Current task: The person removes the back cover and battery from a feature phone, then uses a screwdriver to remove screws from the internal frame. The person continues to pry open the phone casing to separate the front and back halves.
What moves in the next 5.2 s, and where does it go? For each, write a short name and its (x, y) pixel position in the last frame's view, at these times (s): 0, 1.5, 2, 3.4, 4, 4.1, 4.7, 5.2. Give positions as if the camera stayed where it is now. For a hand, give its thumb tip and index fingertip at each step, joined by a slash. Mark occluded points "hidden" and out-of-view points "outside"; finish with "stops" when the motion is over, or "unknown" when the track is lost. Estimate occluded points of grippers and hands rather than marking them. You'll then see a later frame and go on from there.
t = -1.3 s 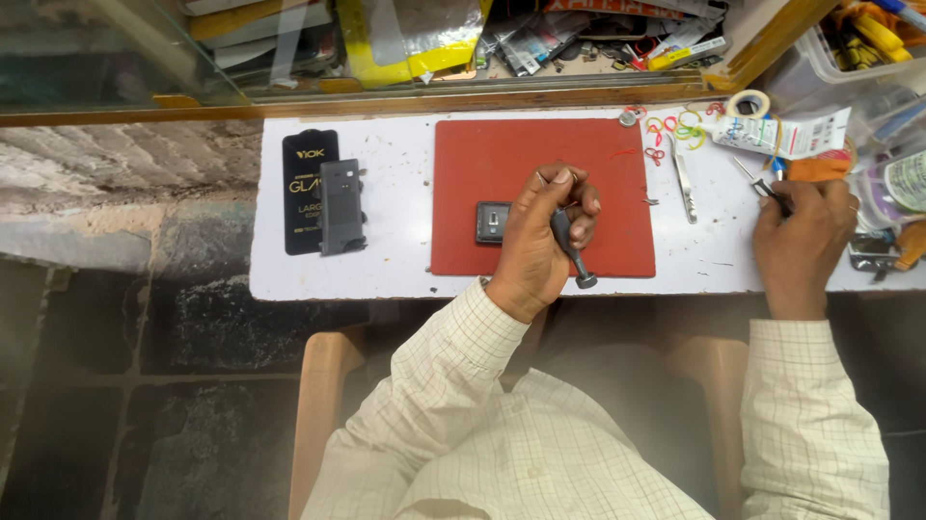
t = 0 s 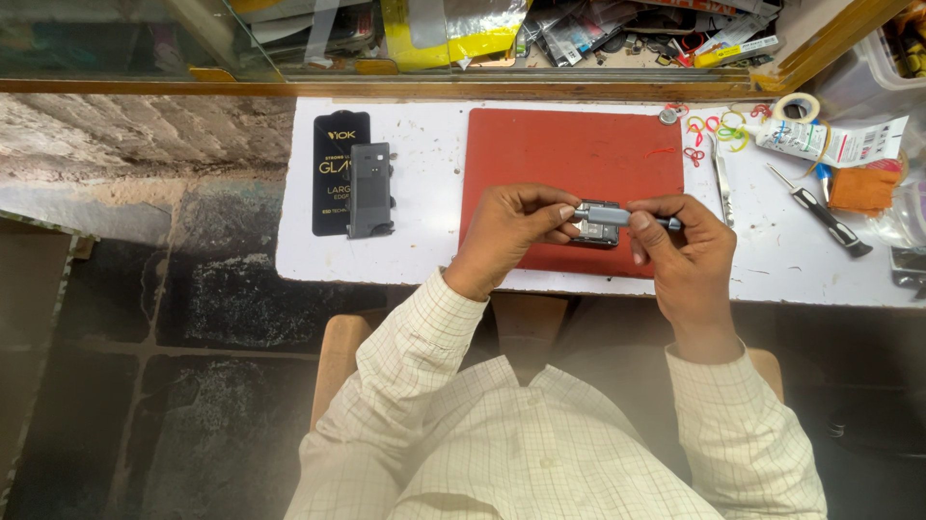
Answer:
grey precision screwdriver: (622, 217) (653, 235) (632, 223) (629, 234) (629, 233) (635, 230) (675, 229) (673, 241)
left hand: (565, 206)/(575, 199) (515, 248)/(512, 185) (508, 253)/(501, 187) (510, 256)/(499, 190) (509, 253)/(501, 190) (510, 253)/(502, 189) (594, 254)/(592, 239) (606, 245)/(600, 244)
right hand: (633, 215)/(631, 208) (638, 240)/(648, 217) (612, 226)/(618, 211) (614, 230)/(616, 209) (614, 247)/(617, 218) (617, 245)/(626, 215) (667, 242)/(669, 218) (661, 253)/(670, 229)

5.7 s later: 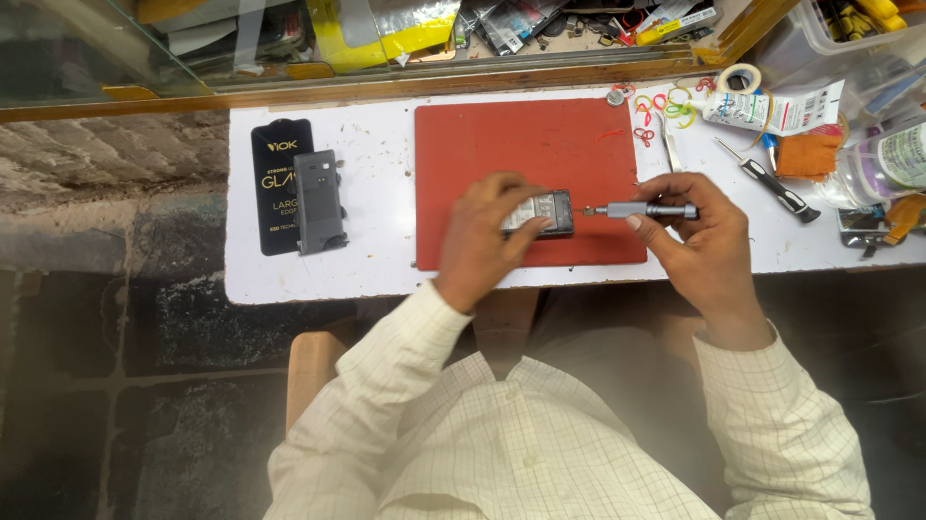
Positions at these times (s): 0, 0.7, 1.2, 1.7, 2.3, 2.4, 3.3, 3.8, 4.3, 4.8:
grey precision screwdriver: (644, 211) (630, 192) (619, 186) (612, 180) (610, 179) (601, 173) (581, 164) (584, 165) (589, 155) (591, 159)
left hand: (547, 225)/(539, 191) (495, 253)/(479, 195) (497, 252)/(482, 194) (498, 254)/(482, 192) (498, 254)/(482, 193) (497, 254)/(481, 194) (496, 250)/(480, 190) stops
right hand: (631, 221)/(642, 192) (619, 200)/(631, 169) (614, 197)/(612, 168) (610, 197)/(610, 173) (606, 195)/(608, 172) (591, 189)/(597, 163) (565, 164)/(577, 136) (572, 167)/(578, 133) (567, 166)/(570, 140) (576, 178)/(577, 142)

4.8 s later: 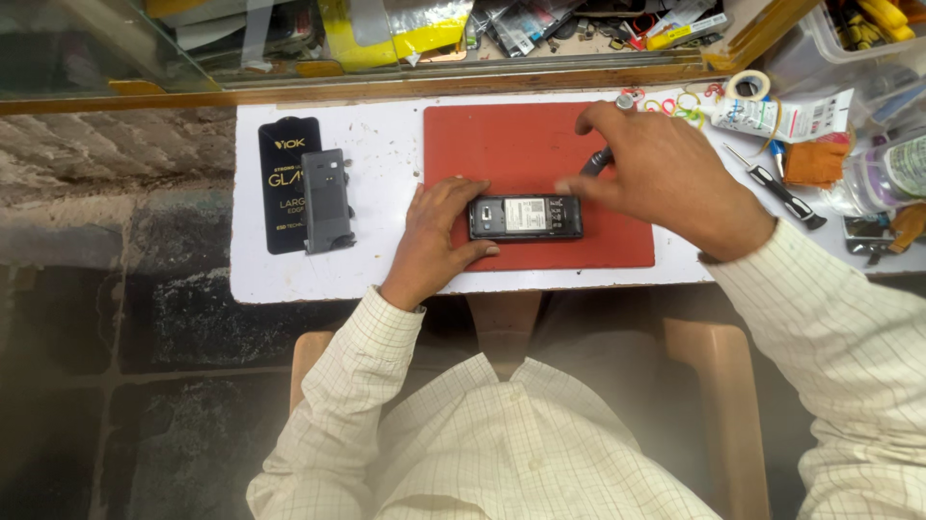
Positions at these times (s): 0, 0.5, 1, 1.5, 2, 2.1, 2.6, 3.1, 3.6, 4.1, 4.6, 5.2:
black feature phone: (525, 217) (527, 217) (525, 217) (525, 217) (525, 217) (525, 217) (533, 214) (535, 213) (535, 212) (533, 208) (565, 179) (550, 187)
grey precision screwdriver: (598, 162) (626, 175) (661, 173) (643, 188) (626, 190) (619, 197) (568, 219) (550, 223) (535, 233) (552, 224) (597, 174) (584, 186)
phone battery with white label: (534, 214) (534, 214) (534, 214) (534, 214) (534, 214) (534, 214) (534, 214) (534, 214) (534, 214) (536, 207) (567, 192) (555, 196)
left hand: (497, 251)/(486, 185) (506, 215)/(499, 183) (576, 201)/(568, 194) (578, 181)/(564, 181) (506, 205)/(498, 168) (488, 239)/(470, 175) (492, 246)/(482, 186) (495, 246)/(485, 185) (499, 246)/(487, 184) (498, 239)/(492, 176) (535, 152)/(541, 118) (543, 164)/(535, 127)
right hand: (582, 181)/(584, 145) (626, 188)/(623, 168) (650, 183)/(665, 166) (631, 197)/(645, 179) (615, 201)/(629, 176) (610, 207)/(623, 181) (560, 229)/(570, 202) (545, 231)/(551, 203) (533, 245)/(529, 212) (554, 231)/(562, 205) (605, 194)/(619, 180) (585, 196)/(593, 182)

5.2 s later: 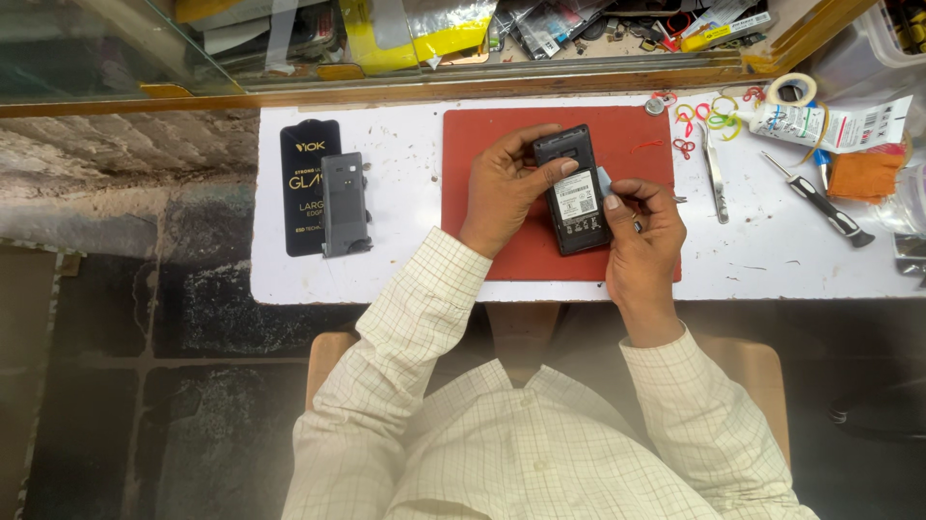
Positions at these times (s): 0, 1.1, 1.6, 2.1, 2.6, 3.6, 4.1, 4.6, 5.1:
black feature phone: (573, 191) (569, 196) (562, 237) (566, 222) (567, 223) (562, 222) (568, 223) (557, 224) (557, 223)
grey precision screwdriver: (609, 191) (606, 186) (644, 187) (636, 214) (558, 226) (523, 224) (668, 212) (529, 197) hidden
phone battery with white label: (577, 202) (574, 205) (573, 236) (577, 219) hidden hidden (576, 219) hidden hidden
left hand: (567, 168)/(560, 129) (557, 169)/(541, 145) (538, 266)/(523, 196) (532, 263)/(516, 184) (523, 269)/(513, 185) (524, 254)/(514, 191) (544, 258)/(536, 191) (547, 258)/(525, 180) (548, 254)/(522, 193)
right hand: (610, 201)/(619, 186) (609, 197)/(617, 183) (641, 194)/(651, 182) (632, 228)/(655, 188) (555, 240)/(552, 209) (521, 235)/(524, 207) (651, 214)/(679, 183) (541, 210)/(530, 188) (526, 212)/(517, 189)

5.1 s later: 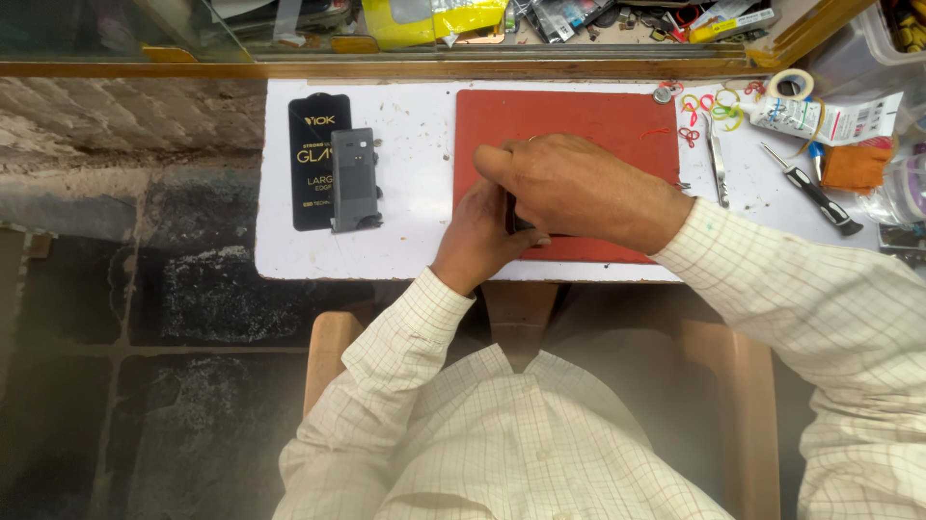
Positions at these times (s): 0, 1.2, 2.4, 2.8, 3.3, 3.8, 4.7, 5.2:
grey precision screwdriver: hidden (692, 181) (632, 249) (614, 241) (614, 233) (589, 204) stops
left hand: (547, 242)/(523, 181) (405, 152)/(391, 153) (517, 243)/(506, 178) (520, 243)/(507, 173) (519, 242)/(506, 171) (515, 237)/(499, 162) stops
right hand: (529, 197)/(522, 174) (672, 187)/(718, 168) (620, 254)/(658, 241) (606, 247)/(634, 233) (602, 239)/(625, 218) (573, 210)/(593, 200) (578, 227)/(580, 184) (585, 219)/(581, 190)

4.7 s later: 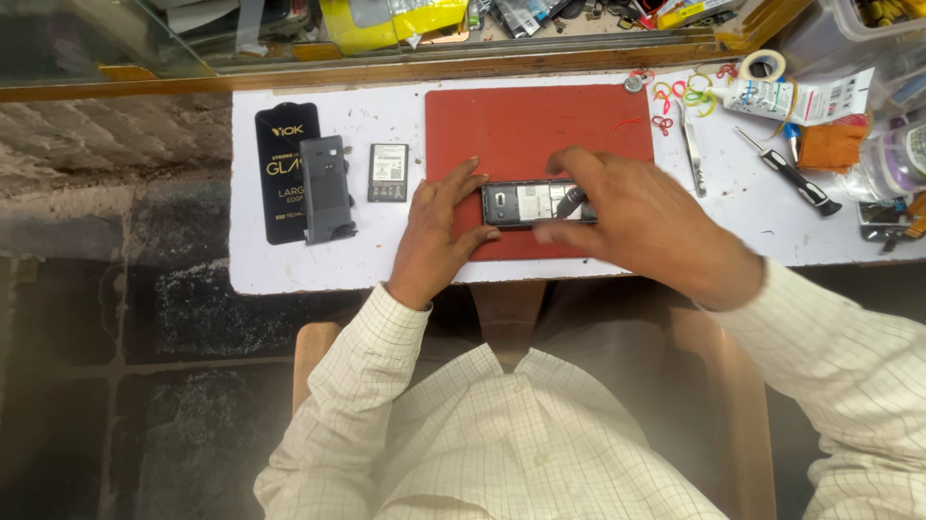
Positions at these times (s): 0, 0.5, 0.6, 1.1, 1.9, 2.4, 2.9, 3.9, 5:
grey precision screwdriver: (572, 201) (572, 196) (568, 201) (581, 200) (604, 208) (603, 216) (621, 173) (568, 146) (562, 156)
left hand: (499, 236)/(474, 159) (498, 236)/(473, 160) (498, 236)/(473, 159) (498, 235)/(474, 160) (525, 237)/(514, 184) (515, 233)/(503, 177) (511, 234)/(496, 169) stops
right hand: (560, 222)/(559, 179) (566, 213)/(561, 184) (565, 216)/(560, 184) (573, 215)/(569, 180) (600, 217)/(616, 197) (610, 206)/(614, 206) (612, 186)/(646, 148) (553, 168)/(582, 120) (561, 177)/(579, 132)

